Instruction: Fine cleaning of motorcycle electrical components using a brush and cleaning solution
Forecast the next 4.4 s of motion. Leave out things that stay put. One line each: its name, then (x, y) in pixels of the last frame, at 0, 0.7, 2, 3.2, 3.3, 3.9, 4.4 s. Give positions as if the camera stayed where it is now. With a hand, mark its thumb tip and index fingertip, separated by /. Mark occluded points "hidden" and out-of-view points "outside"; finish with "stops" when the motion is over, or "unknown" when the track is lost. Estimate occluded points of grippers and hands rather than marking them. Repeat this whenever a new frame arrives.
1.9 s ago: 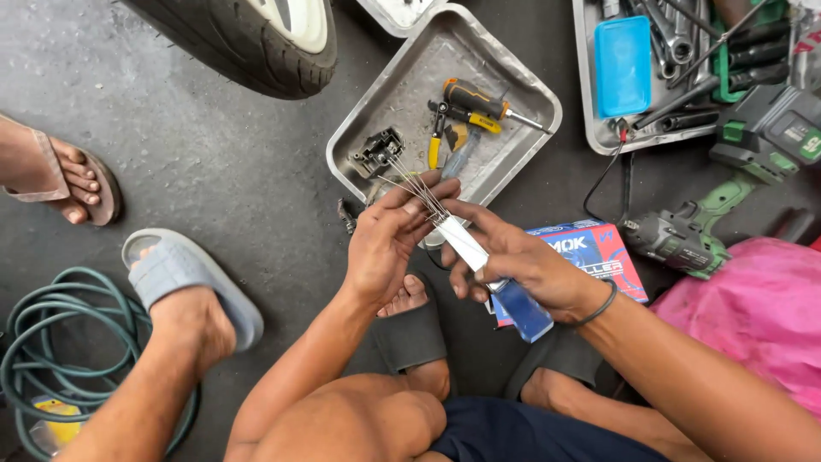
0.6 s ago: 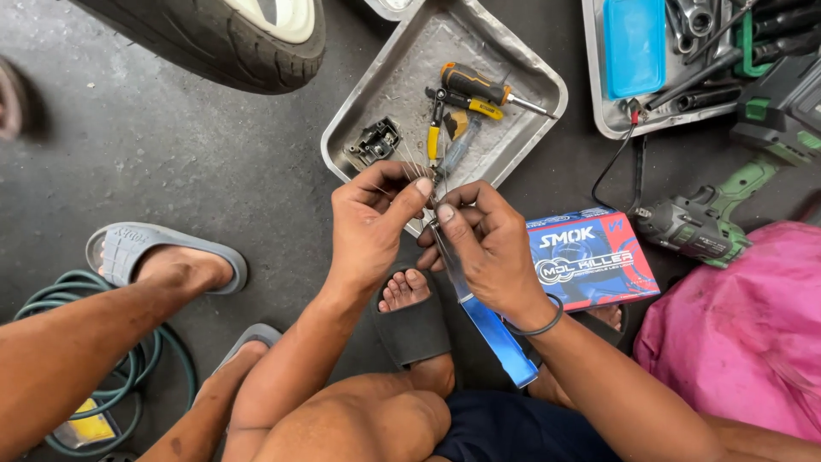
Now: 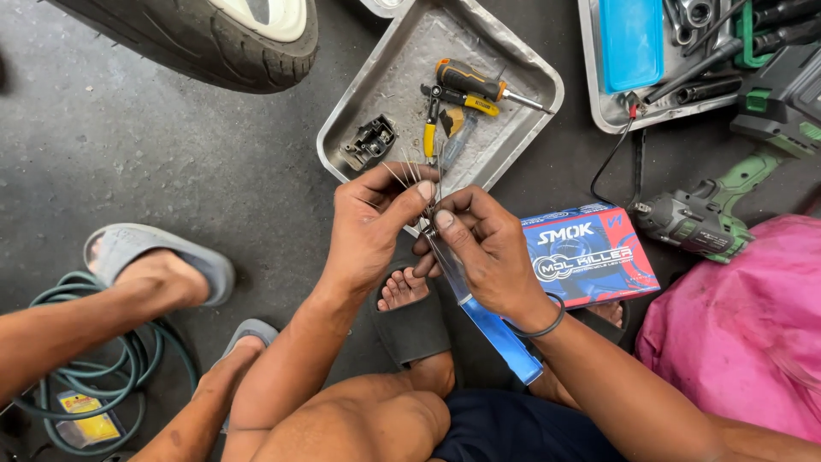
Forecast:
wire tip cleaner set with blue metal case: (454, 273) (451, 277) (452, 272) (458, 268) (461, 266) (458, 263) (467, 256)
left hand: (429, 191)/(430, 175) (436, 195)/(438, 182) (437, 204)/(427, 183) (429, 197)/(419, 182) (433, 195)/(422, 183) (418, 189)/(396, 185) (313, 159)/(308, 147)
right hand: (442, 214)/(433, 219) (444, 214)/(431, 219) (446, 211)/(441, 214) (448, 219)/(430, 203) (424, 261)/(429, 202) (440, 212)/(436, 188) (454, 196)/(454, 188)

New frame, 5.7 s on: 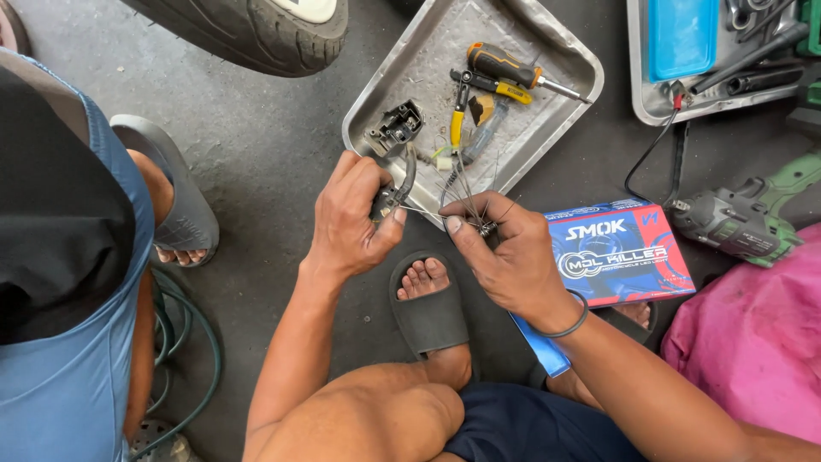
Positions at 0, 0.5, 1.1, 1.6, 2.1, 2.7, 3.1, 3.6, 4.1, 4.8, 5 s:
wire tip cleaner set with blue metal case: (500, 267) (502, 268) (498, 268) (494, 271) (488, 285) (493, 277) (493, 279) (487, 284) (492, 287) (476, 297) (482, 312)
small black switch with sleeved wires: (389, 200) (396, 202) (398, 198) (399, 198) (397, 195) (409, 193) stops
left hand: (410, 213)/(391, 193) (421, 213)/(400, 195) (417, 206)/(395, 193) (417, 203)/(393, 191) (419, 219)/(421, 190) (418, 201)/(420, 220) (419, 199)/(421, 221) (421, 201)/(421, 220) (419, 197)/(419, 221) (419, 194)/(418, 217) (420, 204)/(418, 222)
right hand: (455, 222)/(446, 216) (456, 222)/(447, 215) (459, 219)/(445, 212) (457, 224)/(445, 215) (458, 241)/(440, 228) (455, 248)/(434, 240) (457, 249)/(432, 235) (455, 259)/(437, 242) (454, 250)/(433, 235) (454, 243)/(433, 238) (450, 248)/(429, 247)

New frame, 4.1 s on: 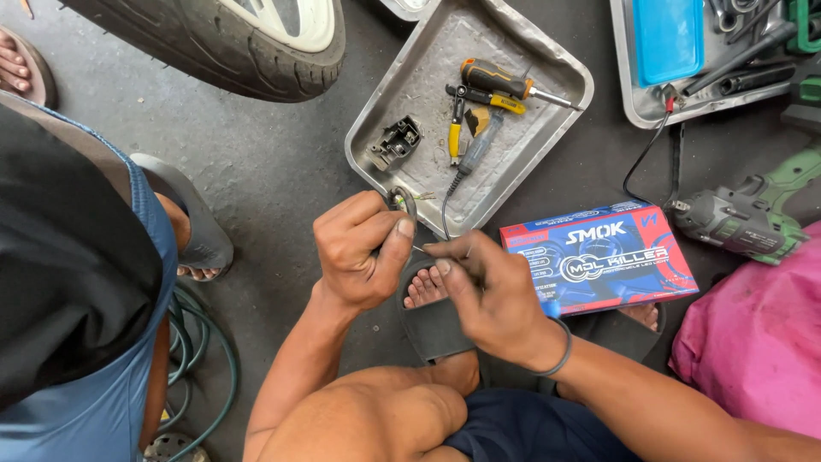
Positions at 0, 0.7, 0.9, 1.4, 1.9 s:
wire tip cleaner set with blue metal case: (488, 295) (474, 306) (480, 320) (484, 326) (482, 328)

